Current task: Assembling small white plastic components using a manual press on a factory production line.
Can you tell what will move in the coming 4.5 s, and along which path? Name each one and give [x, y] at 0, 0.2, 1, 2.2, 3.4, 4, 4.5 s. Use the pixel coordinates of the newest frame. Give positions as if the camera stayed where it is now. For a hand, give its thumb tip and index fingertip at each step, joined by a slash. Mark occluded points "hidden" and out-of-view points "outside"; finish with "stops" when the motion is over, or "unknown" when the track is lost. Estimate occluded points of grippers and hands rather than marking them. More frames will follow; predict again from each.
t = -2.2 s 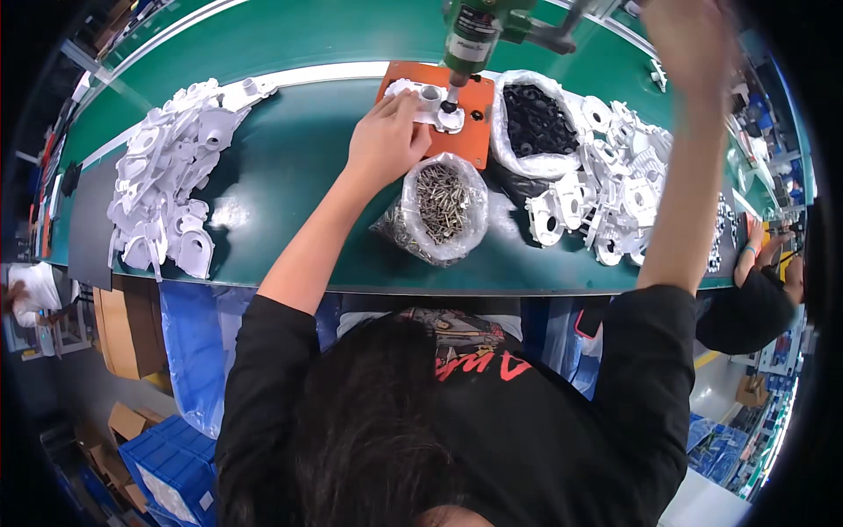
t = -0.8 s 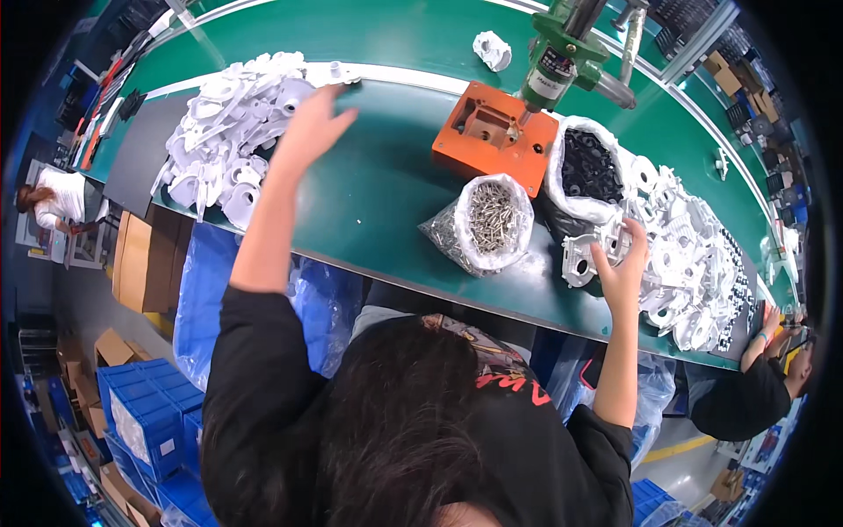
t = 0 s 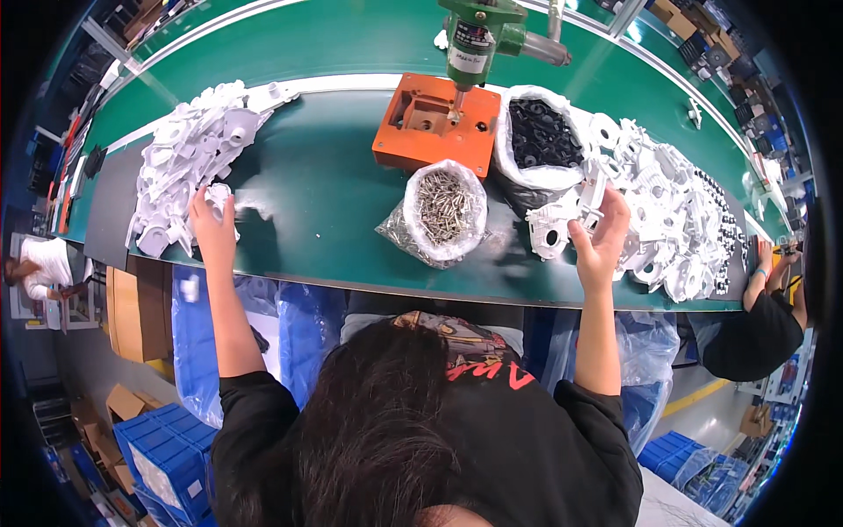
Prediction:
white plastic housing with tube socket: [217, 199] [216, 201] [389, 269] [435, 226] [431, 109] [444, 110] [441, 111]
white plastic cover plate with hole: [593, 195] [590, 197] [453, 256] [464, 233] [439, 119] [454, 126] [450, 128]
left hand: [229, 196]/[202, 185] [216, 190]/[199, 184] [413, 195]/[436, 203] [422, 212]/[436, 213] [411, 124]/[407, 113] [425, 125]/[423, 120] [434, 132]/[427, 119]
right hand: [569, 220]/[605, 184] [568, 224]/[602, 184] [454, 299]/[460, 223] [469, 268]/[480, 199] [536, 160]/[536, 152] [538, 157]/[538, 154] [496, 115]/[496, 108]

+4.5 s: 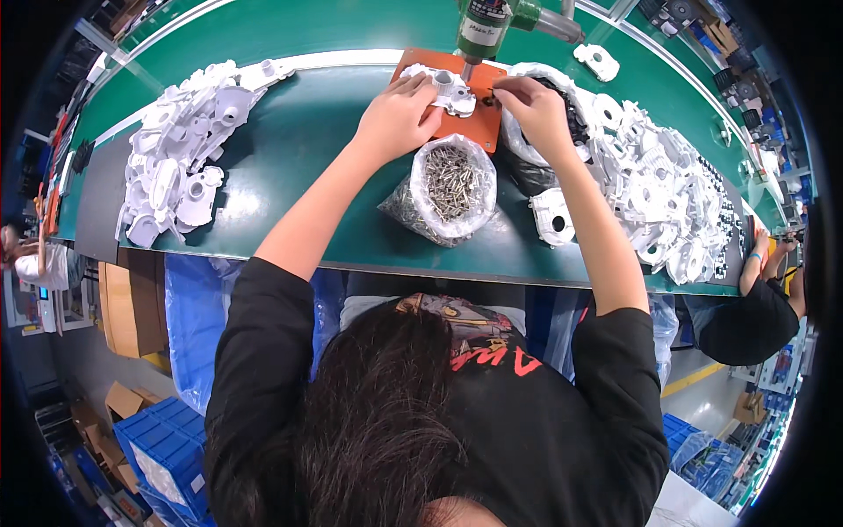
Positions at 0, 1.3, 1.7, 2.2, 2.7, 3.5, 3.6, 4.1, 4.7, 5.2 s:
small black plastic cap: [494, 90] [462, 90] stops
right hand: [500, 91]/[499, 84] [470, 98]/[470, 90] [470, 101]/[465, 89] [468, 106]/[466, 95] [454, 171]/[454, 157] [451, 173]/[455, 167] stops

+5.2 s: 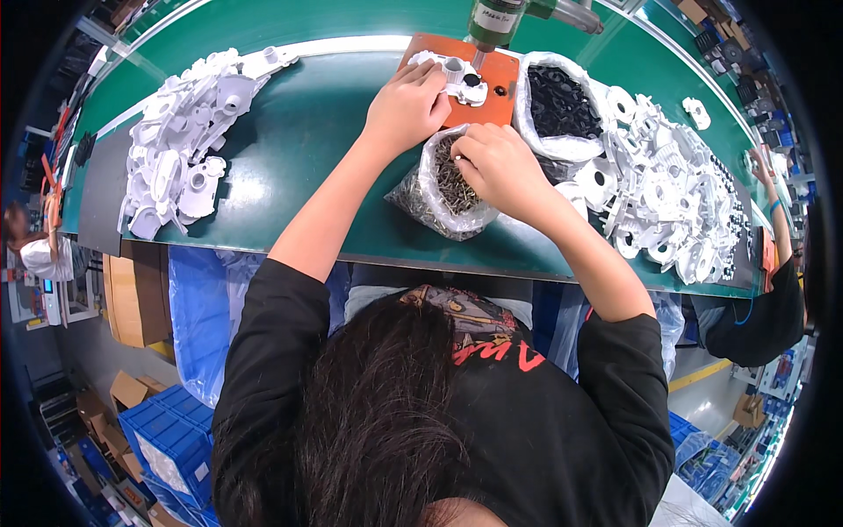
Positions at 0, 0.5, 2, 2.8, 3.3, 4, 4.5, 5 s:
small metal pin: [457, 158] [462, 146] [473, 74] stops
right hand: [463, 161]/[462, 155] [464, 155]/[460, 142] [476, 78]/[479, 74] [480, 70]/[483, 67] [480, 75]/[480, 71] [559, 64]/[548, 47] unknown

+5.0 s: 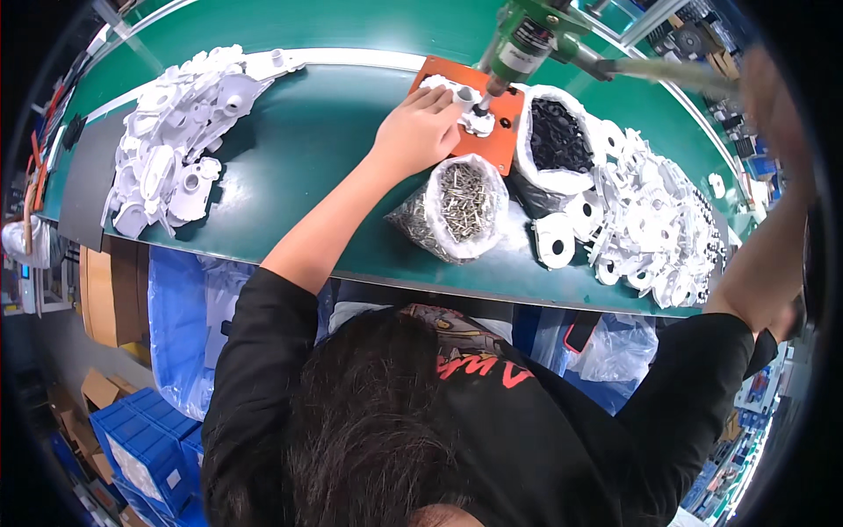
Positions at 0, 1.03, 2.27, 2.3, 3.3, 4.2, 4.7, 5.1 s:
metal press lever: [605, 36] [604, 81] hidden hidden hidden hidden hidden hidden
white plastic housing with tube socket: [462, 101] [479, 108] [482, 108] [482, 107] [397, 11] [397, 11] hidden hidden
white plastic cover plate with hole: [473, 124] [477, 125] [478, 115] [478, 114] [388, 13] [388, 13] hidden hidden
small black plastic cap: [479, 109] [472, 108] [468, 91] [468, 90] hidden hidden hidden hidden
white plastic housing with tube socket: [275, 62] [275, 62] [275, 62] [275, 62] [288, 66] [432, 256] [428, 274] [452, 264]
white plastic cover plate with hole: [553, 241] [553, 241] [553, 241] [553, 241] [557, 250] [480, 251] [466, 275] [483, 266]
left hand: [446, 121]/[450, 108] [444, 117]/[444, 107] [453, 94]/[444, 65] [452, 94]/[443, 65] [279, 72]/[279, 42] [489, 269]/[505, 222] [474, 276]/[489, 242] [434, 185]/[481, 208]

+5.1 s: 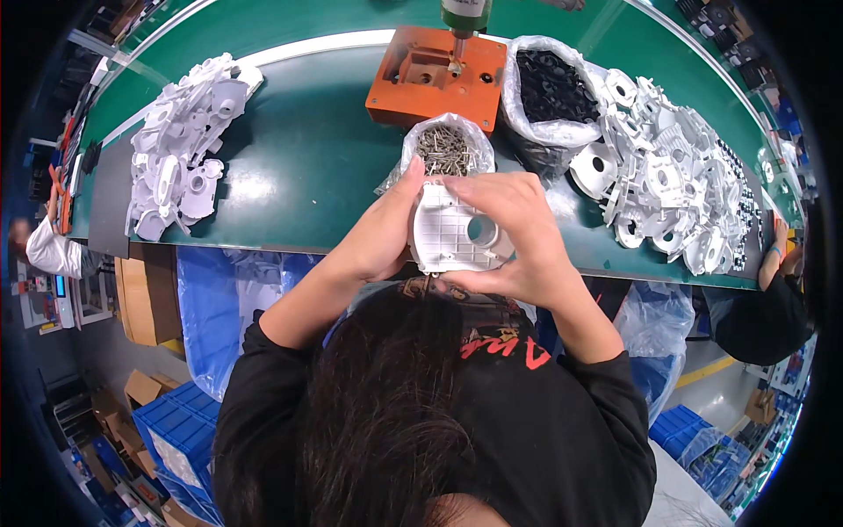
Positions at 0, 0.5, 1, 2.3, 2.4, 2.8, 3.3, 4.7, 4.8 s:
white plastic housing with tube socket: [419, 231] [422, 268] [464, 185] [439, 65] [440, 64] [431, 64] [426, 60] stops
white plastic cover plate with hole: [457, 231] [455, 263] [470, 161] [450, 83] stops
small black plastic cap: hidden hidden hidden hidden hidden [565, 81] [467, 69] [459, 70] [459, 70]
left hand: [405, 151]/[466, 170] [457, 210]/[471, 216] [437, 178]/[430, 165] [423, 86]/[422, 78] [433, 90]/[430, 78] [436, 89]/[429, 86] [435, 86]/[428, 83] [422, 87]/[434, 74] [422, 87]/[434, 74]
right hand: [455, 266]/[459, 188] [445, 299]/[461, 210] [520, 161]/[545, 88] [566, 88]/[571, 85] [568, 88]/[573, 86] [560, 81]/[570, 79] [472, 61]/[474, 60] [454, 162]/[453, 147] [456, 159]/[456, 146]

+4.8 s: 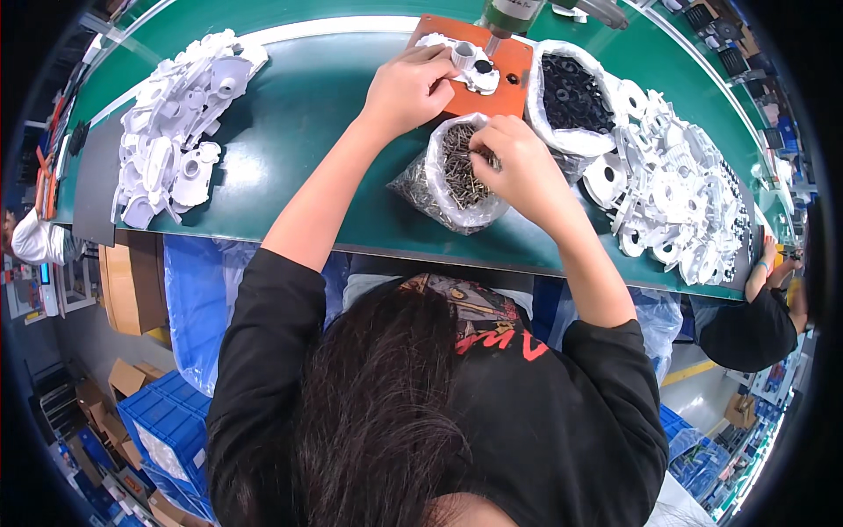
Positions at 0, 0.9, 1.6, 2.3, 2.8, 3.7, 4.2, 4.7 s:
small metal pin: hidden hidden hidden hidden [470, 154] [497, 66] stops
right hand: [477, 158]/[478, 145] [476, 159]/[474, 148] [476, 162]/[471, 153] [472, 161]/[474, 153] [473, 156]/[479, 150] [502, 61]/[500, 64] [497, 62]/[496, 68] [493, 59]/[499, 68]

